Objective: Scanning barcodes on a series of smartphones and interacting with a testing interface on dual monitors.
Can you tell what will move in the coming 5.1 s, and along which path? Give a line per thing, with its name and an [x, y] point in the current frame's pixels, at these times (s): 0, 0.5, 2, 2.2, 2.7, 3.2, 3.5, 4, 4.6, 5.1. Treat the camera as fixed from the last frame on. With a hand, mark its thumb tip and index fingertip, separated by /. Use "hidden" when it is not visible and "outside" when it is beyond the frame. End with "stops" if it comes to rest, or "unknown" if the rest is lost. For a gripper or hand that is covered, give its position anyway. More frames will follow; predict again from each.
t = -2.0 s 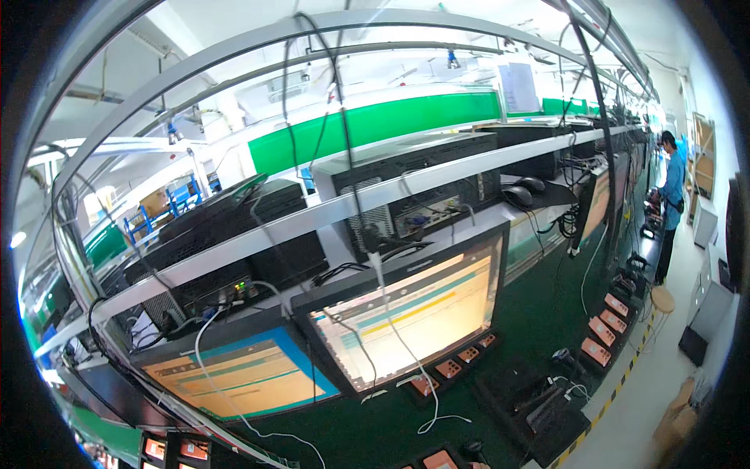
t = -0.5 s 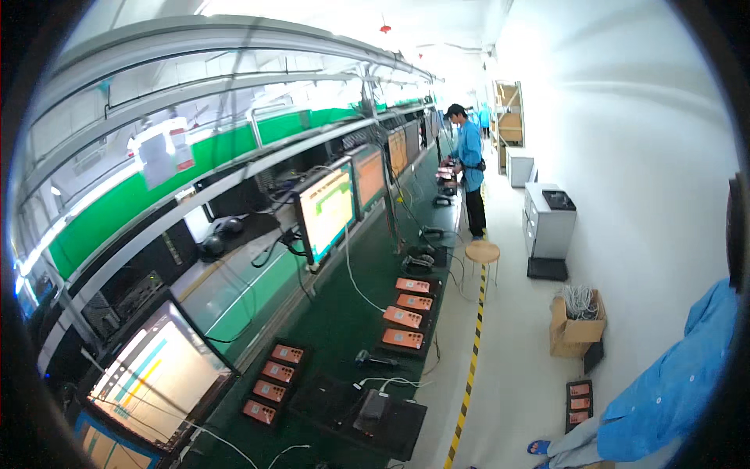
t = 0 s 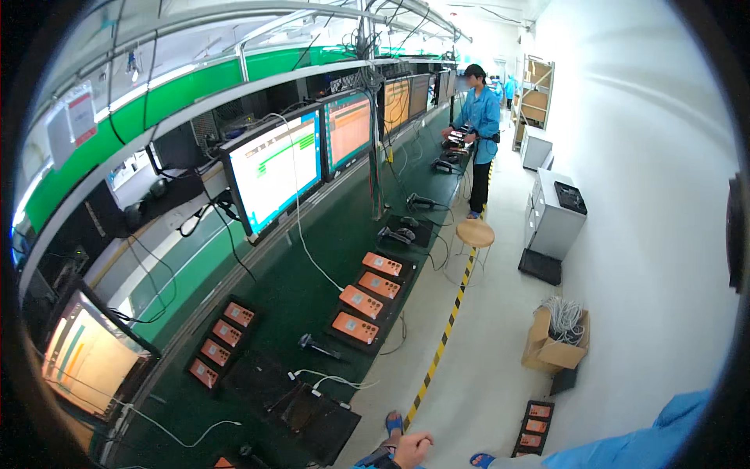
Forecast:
black barcode scanner: [316, 346] [316, 346] [316, 346] [316, 346] [316, 346] [343, 331] [379, 315] [351, 324] [319, 342] [319, 342]
white USB cable: [300, 229] [300, 229] [301, 189] [307, 189] [311, 204] [256, 260] [239, 287] [241, 275] [282, 243] [270, 231]
left hand: [425, 445]/[431, 442] [438, 328]/[441, 327] [385, 306]/[375, 304] [381, 313]/[369, 316] [344, 334]/[327, 333] [362, 339]/[356, 342] [396, 326]/[385, 329] [365, 335]/[351, 337] [374, 293]/[358, 295] [388, 288]/[383, 287]
right hand: outside [502, 404]/[501, 406] [366, 279]/[365, 284] [365, 269]/[369, 276] [384, 284]/[387, 290] [378, 291]/[380, 297] [375, 304]/[375, 310] [376, 300]/[377, 307] [381, 294]/[386, 289] [383, 274]/[380, 275]

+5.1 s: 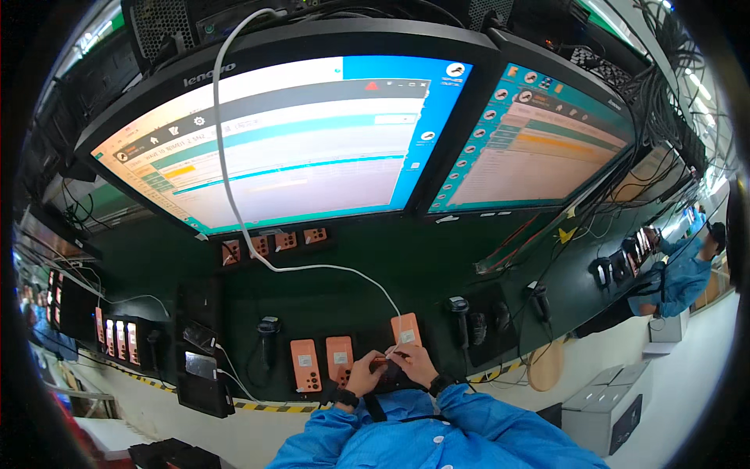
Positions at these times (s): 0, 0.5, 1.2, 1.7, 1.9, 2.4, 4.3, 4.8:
orange smartphone: [382, 361] [380, 363] [372, 346] stops
white USB cable: [246, 234] [206, 238] [239, 226] [239, 226] [239, 226] [239, 226] [239, 226] hidden
left hand: [385, 367]/[383, 359] [375, 366]/[371, 360] [368, 377]/[370, 354] [387, 379]/[382, 369] [373, 406]/[368, 401] [337, 457]/[338, 453] [196, 443]/[197, 440] [175, 424]/[177, 423]
right hand: [392, 357]/[389, 353] [386, 365]/[387, 353] [443, 402]/[443, 405] [447, 397]/[443, 397] [448, 397]/[447, 399] [435, 393]/[436, 393] [156, 402]/[158, 400] [123, 362]/[122, 349]

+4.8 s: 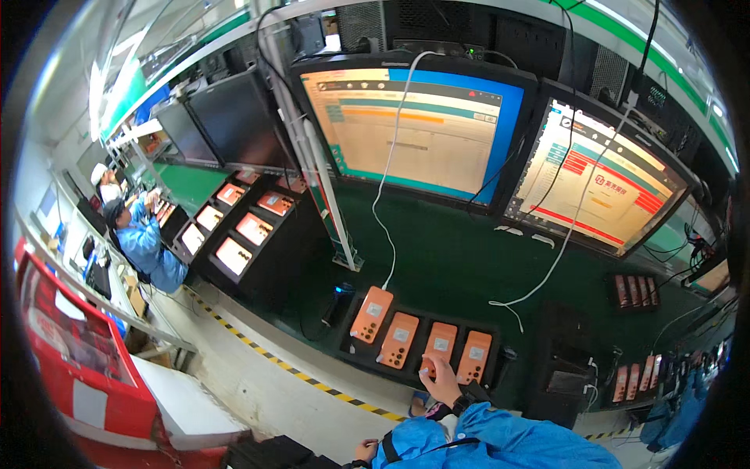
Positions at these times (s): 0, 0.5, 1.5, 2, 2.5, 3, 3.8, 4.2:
black barcode scanner: [504, 363] [504, 363] [507, 362] [486, 369] [505, 366] stops
white USB cable: [562, 250] [562, 250] [562, 250] [562, 250] [562, 250] [586, 247] [554, 227] [562, 240]
left hand: [373, 443]/[375, 440] [353, 344]/[351, 338] [369, 334]/[357, 308] [361, 333]/[354, 309] [448, 362]/[452, 352] [478, 358]/[468, 343] [479, 363]/[483, 353] [476, 365]/[479, 352]
right hand: [422, 375]/[426, 357] [409, 364]/[418, 346] [500, 360]/[516, 360] [473, 374]/[492, 364] [493, 363]/[512, 363] [513, 336]/[518, 333] [494, 351]/[496, 350] [492, 355]/[493, 354]

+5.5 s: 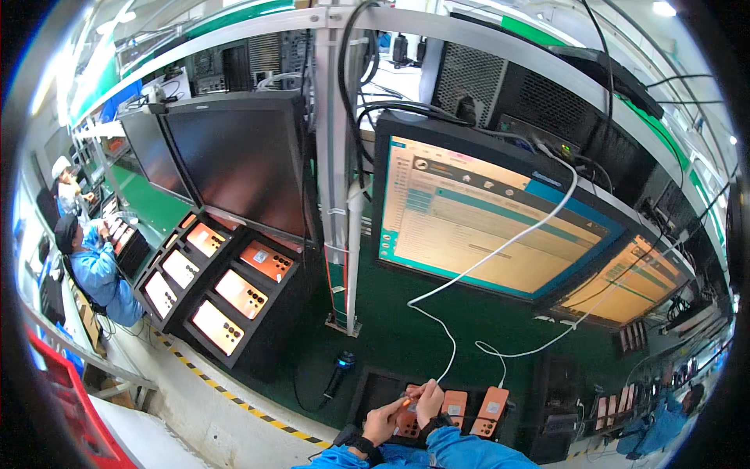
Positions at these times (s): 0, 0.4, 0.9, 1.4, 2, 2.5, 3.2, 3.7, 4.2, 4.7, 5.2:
orange smartphone: [409, 400] [380, 403] stops
orange smartphone: [408, 423] [408, 423] [408, 423] [408, 423] [408, 423] [408, 423] [408, 423] [426, 406] [433, 410] [428, 415] [427, 417]
black barcode scanner with blue light: [340, 372] [340, 372] [330, 368] [375, 408] [393, 417] [395, 413] [327, 372] [333, 369] stops
white USB cable: [475, 266] [501, 278] [491, 287] [428, 277] [448, 265] [451, 267] [439, 269] [462, 268] [424, 266] [417, 262] [436, 278]
left hand: [401, 412]/[404, 400] [377, 401]/[369, 380] [330, 381]/[325, 373] [377, 426]/[373, 422] [394, 429]/[384, 423] [394, 428]/[386, 418] [326, 380]/[320, 370] [421, 411]/[422, 406] [421, 413]/[422, 408] stops
right hand: [432, 381]/[418, 394] [475, 421]/[467, 427] [470, 465]/outside [423, 396]/[414, 398] [426, 390]/[410, 395] [428, 393]/[412, 390] [404, 399]/[413, 397] [438, 402]/[433, 399] [435, 406]/[437, 404] [433, 406]/[434, 404] [431, 412]/[433, 409]

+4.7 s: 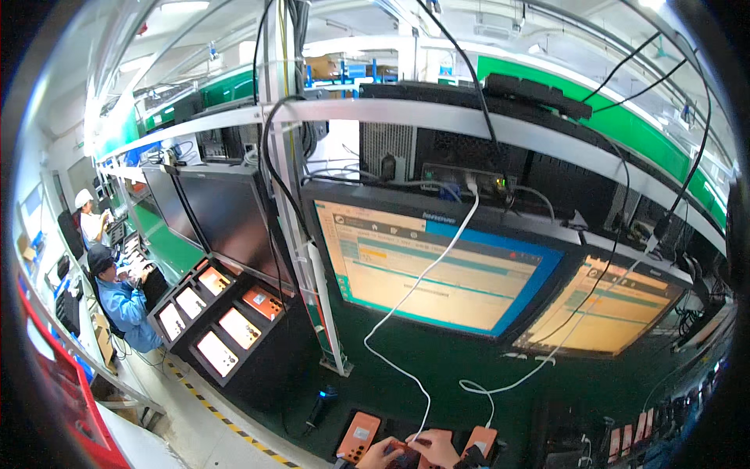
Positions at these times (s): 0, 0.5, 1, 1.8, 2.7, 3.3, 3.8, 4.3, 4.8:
black barcode scanner: hidden hidden hidden [665, 412] [665, 412] [665, 412] [665, 412] [664, 408] [655, 423]
orange smartphone: [404, 449] [402, 451] [400, 429] hidden hidden [526, 449] stops
white USB cable: [396, 307] [419, 322] [411, 326] hidden hidden hidden hidden hidden hidden
left hand: [401, 450]/[401, 447] [405, 453]/[405, 449] [404, 420]/[404, 424] outside unknown
right hand: [413, 442]/[416, 440] [411, 448]/[414, 445] outside outside unknown

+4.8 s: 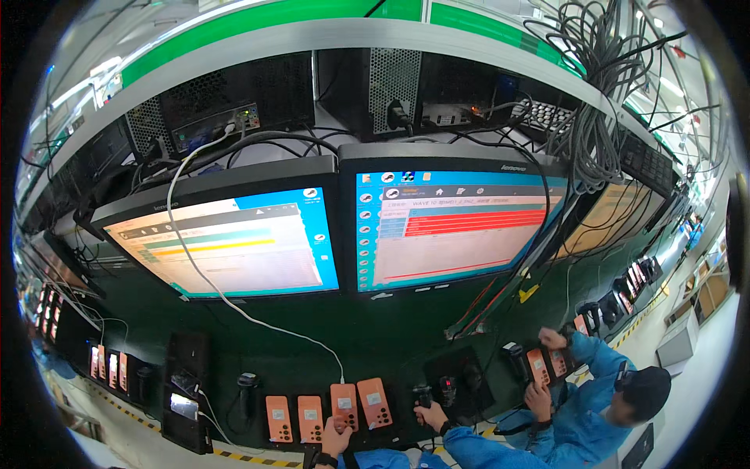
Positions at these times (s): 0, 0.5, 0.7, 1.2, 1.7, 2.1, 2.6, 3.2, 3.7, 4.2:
black barcode scanner: [423, 400] [420, 413] [424, 415] [414, 401] stops
left hand: [350, 429]/[340, 419] [362, 424]/[357, 415] [361, 426]/[358, 420] [357, 434]/[353, 428] [350, 454]/[346, 446] [347, 447]/[346, 442] [342, 447]/[340, 443] [341, 446]/[341, 442] [348, 449]/[345, 446] [348, 413]/[331, 402]
right hand: [414, 409]/[416, 407] [415, 426]/[418, 419] [422, 430]/[427, 419] [429, 400]/[435, 395] [463, 389]/[470, 377] [460, 385]/[467, 373] [462, 388]/[469, 375] [458, 388]/[466, 376] [460, 391]/[467, 379] [439, 427]/[448, 414]

